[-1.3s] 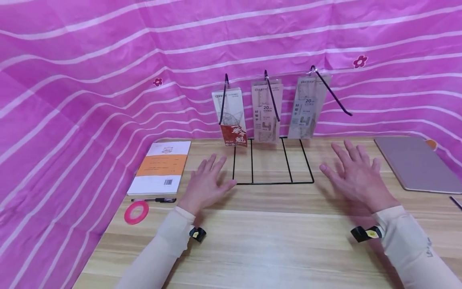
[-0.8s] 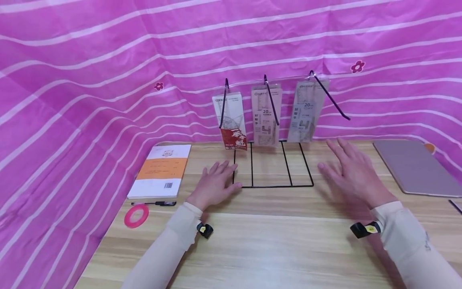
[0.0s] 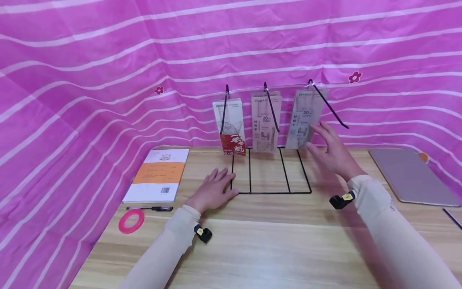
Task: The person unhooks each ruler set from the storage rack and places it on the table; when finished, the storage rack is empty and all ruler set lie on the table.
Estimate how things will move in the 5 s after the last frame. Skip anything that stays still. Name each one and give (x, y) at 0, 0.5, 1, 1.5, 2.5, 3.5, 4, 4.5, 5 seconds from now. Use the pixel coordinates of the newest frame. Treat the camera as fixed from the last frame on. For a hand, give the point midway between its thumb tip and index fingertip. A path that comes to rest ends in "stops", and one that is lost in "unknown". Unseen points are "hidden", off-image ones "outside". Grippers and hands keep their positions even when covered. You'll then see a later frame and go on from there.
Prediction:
blue ruler set in clear packet: (305, 118) (305, 118) (307, 127) (317, 132) (337, 159) (359, 183) (366, 189) (371, 181) (371, 177)
right hand: (308, 135) (307, 134) (315, 132) (326, 136) (351, 161) (380, 186) (379, 185) (378, 175) (373, 172)

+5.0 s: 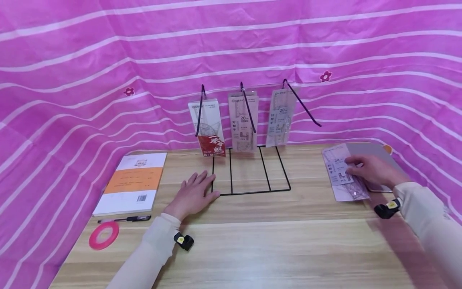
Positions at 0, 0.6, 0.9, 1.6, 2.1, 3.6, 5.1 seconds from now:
blue ruler set in clear packet: (281, 117) (281, 117) (281, 117) (281, 117) (281, 117) (283, 122) (308, 157)
right hand: (345, 166) (342, 165) (340, 166) (334, 156) (306, 157) (288, 132) (320, 158)

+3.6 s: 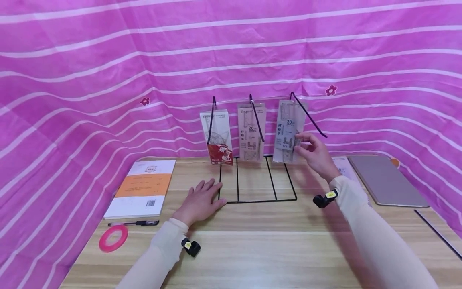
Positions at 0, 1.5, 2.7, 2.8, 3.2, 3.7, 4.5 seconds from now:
blue ruler set in clear packet: (289, 132) (314, 165) (348, 188) (348, 187) (337, 180) (323, 177) (312, 180)
right hand: (294, 142) (326, 167) (364, 192) (364, 191) (348, 179) (328, 174) (316, 177)

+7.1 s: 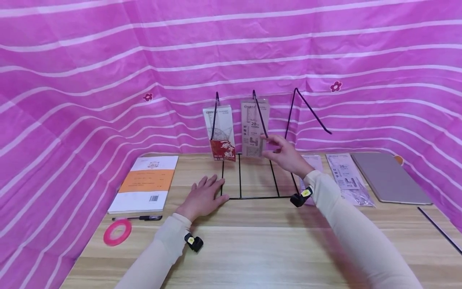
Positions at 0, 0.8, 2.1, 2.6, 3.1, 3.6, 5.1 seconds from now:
pink ruler set in clear packet: (254, 130) (260, 142) (287, 180) (312, 197) (341, 225) (374, 255) (371, 255)
right hand: (260, 145) (267, 145) (301, 180) (324, 195) (349, 218) (381, 243) (372, 243)

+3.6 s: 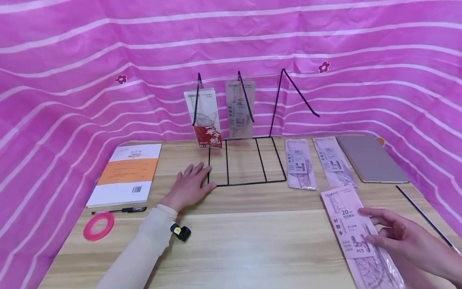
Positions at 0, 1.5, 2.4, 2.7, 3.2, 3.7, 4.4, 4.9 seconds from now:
pink ruler set in clear packet: (357, 237) (354, 237) (345, 240) stops
right hand: (363, 225) (355, 224) (344, 198) (322, 180) (293, 151) (271, 134) (246, 123) (251, 121)

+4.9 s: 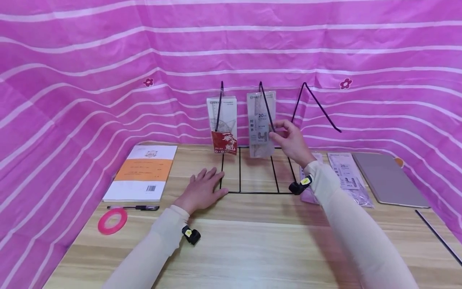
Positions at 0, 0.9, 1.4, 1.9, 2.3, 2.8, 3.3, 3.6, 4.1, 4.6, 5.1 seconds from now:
gray-blue ruler set in clear packet: (261, 125) (273, 143) (285, 162) (293, 179) (309, 192) (335, 224) (331, 249) (333, 253) (331, 252) (327, 253) (323, 253)
right hand: (268, 130) (280, 139) (295, 160) (304, 177) (321, 190) (344, 215) (337, 235) (335, 237) (332, 240) (328, 242) (327, 246)

